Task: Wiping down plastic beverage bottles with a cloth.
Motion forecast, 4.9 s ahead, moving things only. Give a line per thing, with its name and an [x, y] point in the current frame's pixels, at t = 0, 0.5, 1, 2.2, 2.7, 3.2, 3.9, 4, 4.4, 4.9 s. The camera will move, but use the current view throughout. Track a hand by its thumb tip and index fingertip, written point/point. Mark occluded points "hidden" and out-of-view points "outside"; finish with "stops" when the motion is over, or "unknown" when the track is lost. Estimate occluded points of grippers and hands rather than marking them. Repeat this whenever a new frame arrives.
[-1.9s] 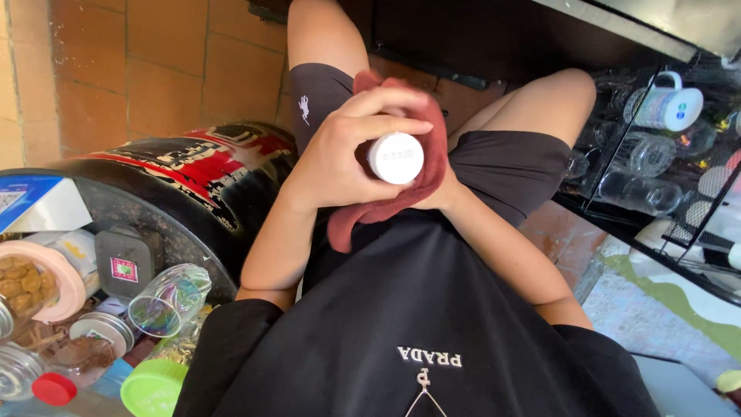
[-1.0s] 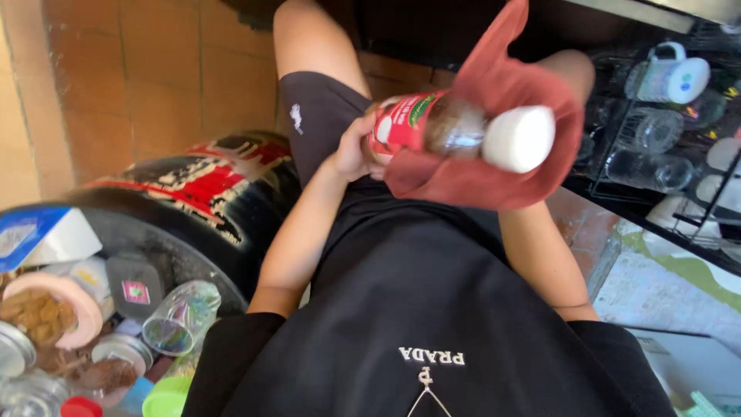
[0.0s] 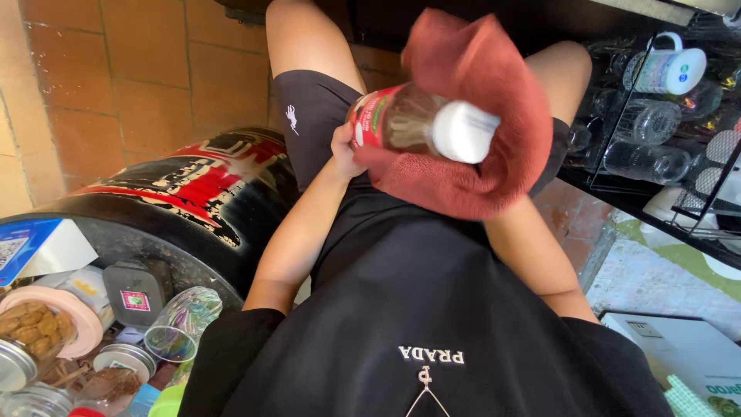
plastic bottle with red label and white cap: [411, 122] [429, 115] [416, 77] [432, 86] [422, 111] [414, 83] [388, 169] [384, 180] [366, 184] [349, 150]
reddish-brown cloth: [486, 122] [491, 116] [456, 103] [429, 134] [469, 132] [425, 135] [434, 172] [428, 165] [406, 137] [466, 147]
left hand: [348, 125]/[386, 97] [363, 119]/[396, 91] [344, 112]/[379, 96] [390, 145]/[382, 85] [364, 128]/[410, 114] [389, 141]/[401, 88] [358, 188]/[400, 131] [380, 206]/[397, 146] [363, 206]/[365, 166] [285, 203]/[265, 152]
right hand: [364, 176]/[368, 128] [407, 104]/[494, 31] [457, 79]/[496, 36] [423, 98]/[507, 51] [417, 112]/[469, 50] [424, 90]/[451, 49] [412, 129]/[409, 76] [405, 135]/[397, 86] [398, 142]/[382, 113] [421, 150]/[391, 109]

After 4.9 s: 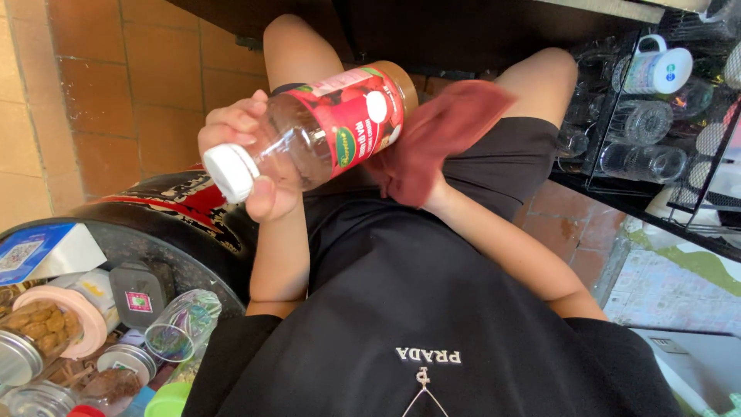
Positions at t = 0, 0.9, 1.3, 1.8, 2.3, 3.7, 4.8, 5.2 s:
plastic bottle with red label and white cap: [322, 132] [351, 168] [375, 125] [410, 97] [356, 113] [359, 81] [394, 104] [401, 102]
reddish-brown cloth: [440, 133] [371, 185] [414, 125] [468, 99] [422, 96] [436, 82] [429, 110] [436, 99]
left hand: [262, 181]/[244, 135] [377, 186]/[367, 152] [278, 107]/[304, 82] [348, 142]/[350, 89] [317, 130]/[345, 90] [304, 105]/[352, 83] [327, 132]/[349, 87] [330, 108]/[373, 95]
right hand: [396, 137]/[369, 102] [348, 209]/[337, 124] [377, 145]/[396, 76] [401, 118]/[427, 53] [388, 142]/[397, 107] [461, 73]/[461, 23] [422, 117]/[450, 53] [436, 74]/[437, 37]

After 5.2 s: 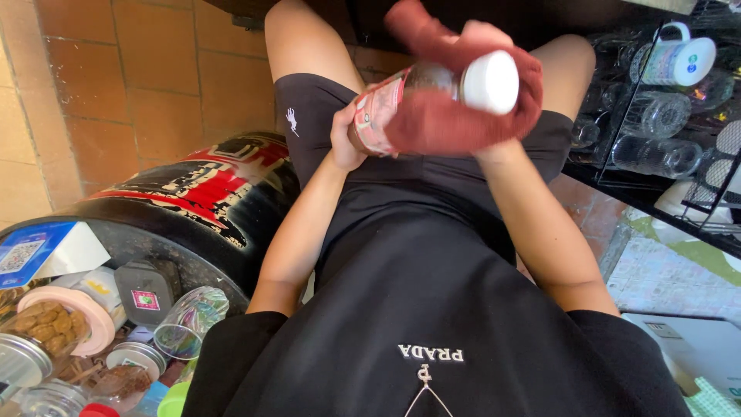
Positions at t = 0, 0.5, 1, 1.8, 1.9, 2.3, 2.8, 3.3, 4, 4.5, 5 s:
plastic bottle with red label and white cap: [417, 98] [416, 82] [497, 73] [370, 185] [367, 169] [359, 118] [393, 216] [391, 174] [352, 211] [423, 194] [388, 172]
reddish-brown cloth: [463, 107] [465, 82] [491, 114] [465, 158] [457, 127] [478, 148] [458, 204] [519, 163] [445, 183] [438, 129] [435, 181]
left hand: [343, 106]/[387, 90] [368, 142]/[347, 80] [416, 204]/[411, 115] [358, 201]/[371, 157] [334, 183]/[337, 132] [298, 134]/[279, 94] [374, 237]/[379, 206] [332, 226]/[298, 185] [356, 237]/[341, 205] [460, 248]/[445, 174] [371, 181]/[380, 97]
right hand: [466, 80]/[467, 39] [497, 73]/[481, 46] [523, 78]/[498, 47] [485, 113]/[449, 75] [474, 124]/[439, 85] [446, 123]/[446, 47] [444, 260]/[386, 151] [422, 176]/[457, 112] [374, 185]/[366, 129] [404, 150]/[387, 117] [411, 182]/[415, 98]

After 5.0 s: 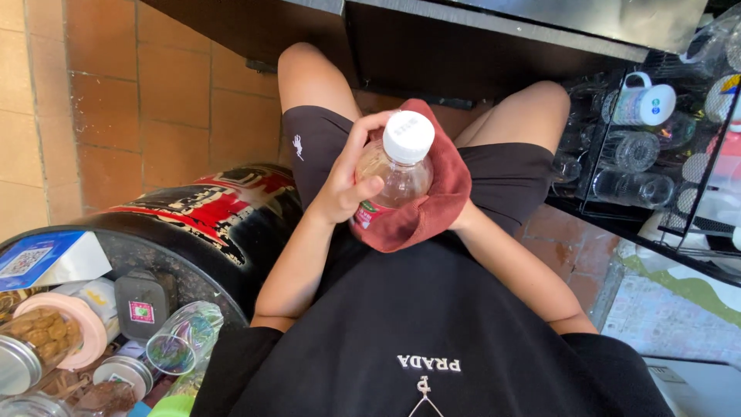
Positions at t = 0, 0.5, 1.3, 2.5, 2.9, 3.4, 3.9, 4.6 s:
plastic bottle with red label and white cap: [391, 180] [421, 144] [419, 131] [405, 118] [447, 110] [403, 138] [378, 126] [387, 130]
reddish-brown cloth: [434, 191] [457, 168] [432, 108] [386, 163] [434, 171] [452, 162] [471, 161] [432, 185]
left hand: [377, 181]/[387, 113] [361, 178]/[395, 122] [401, 180]/[416, 137] [361, 157]/[391, 114] [365, 149]/[392, 104] [392, 141]/[412, 87] [340, 182]/[319, 89] [379, 137]/[388, 71]
right hand: [412, 190]/[417, 118] [420, 143]/[407, 120] [440, 125]/[448, 76] [376, 171]/[411, 98] [448, 162]/[442, 99] [458, 141]/[426, 118] [439, 165]/[439, 109] [413, 217]/[407, 128]

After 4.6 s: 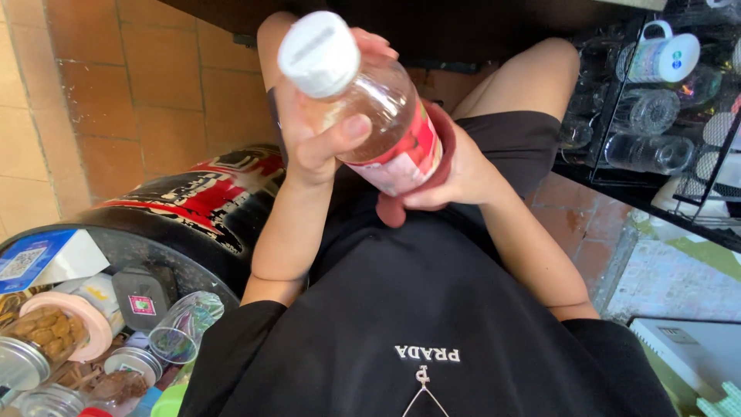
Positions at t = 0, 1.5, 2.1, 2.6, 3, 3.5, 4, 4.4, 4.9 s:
plastic bottle with red label and white cap: [370, 116] [446, 90] [429, 109] [415, 93] [430, 78] [446, 102] [459, 126] [447, 100] [452, 121]
reddish-brown cloth: [428, 168] [528, 91] [428, 58] [547, 49] [455, 113] [478, 117] [496, 90] [477, 83] [420, 108]
left hand: [362, 125]/[368, 48] [373, 135]/[401, 101] [358, 116]/[407, 88] [350, 113]/[402, 85] [364, 115]/[402, 86] [375, 113]/[422, 102] [394, 145]/[417, 113] [398, 159]/[391, 95] [365, 173]/[391, 116]
right hand: [410, 204]/[398, 108] [557, 118]/[556, 40] [443, 156]/[456, 75] [555, 87]/[564, 23] [478, 90]/[519, 65] [447, 156]/[490, 70] [503, 143]/[518, 66] [485, 108]/[523, 68] [422, 115]/[445, 61]

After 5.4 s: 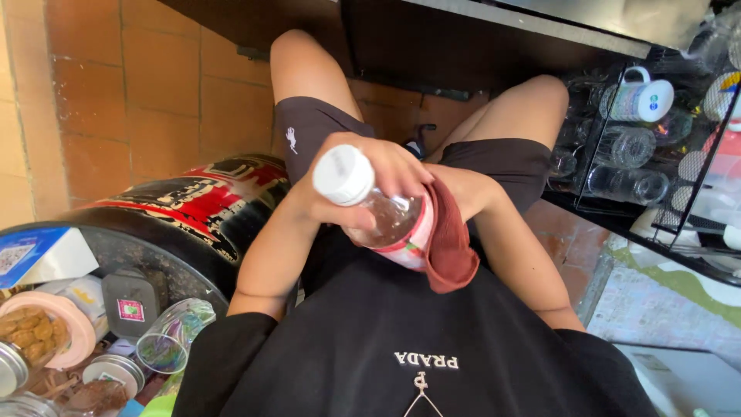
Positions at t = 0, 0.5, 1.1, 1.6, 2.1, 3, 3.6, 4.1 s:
plastic bottle with red label and white cap: [382, 211] [348, 154] [372, 166] [382, 197] [389, 186] [393, 149] [393, 159] outside
reddish-brown cloth: [448, 237] [466, 137] [449, 146] [409, 218] [389, 174] [387, 130] [434, 135] [485, 120]
left hand: [369, 222]/[390, 194] [270, 174]/[262, 132] [324, 194]/[311, 162] [398, 210]/[392, 186] [420, 216]/[419, 166] [374, 190]/[386, 150] [385, 207]/[390, 124] outside
right hand: [437, 140]/[409, 126] [428, 140]/[409, 96] [480, 161]/[431, 105] [394, 242]/[371, 166] [386, 234]/[386, 134] [398, 183]/[396, 134] [434, 179]/[425, 122] [515, 146]/[498, 90]

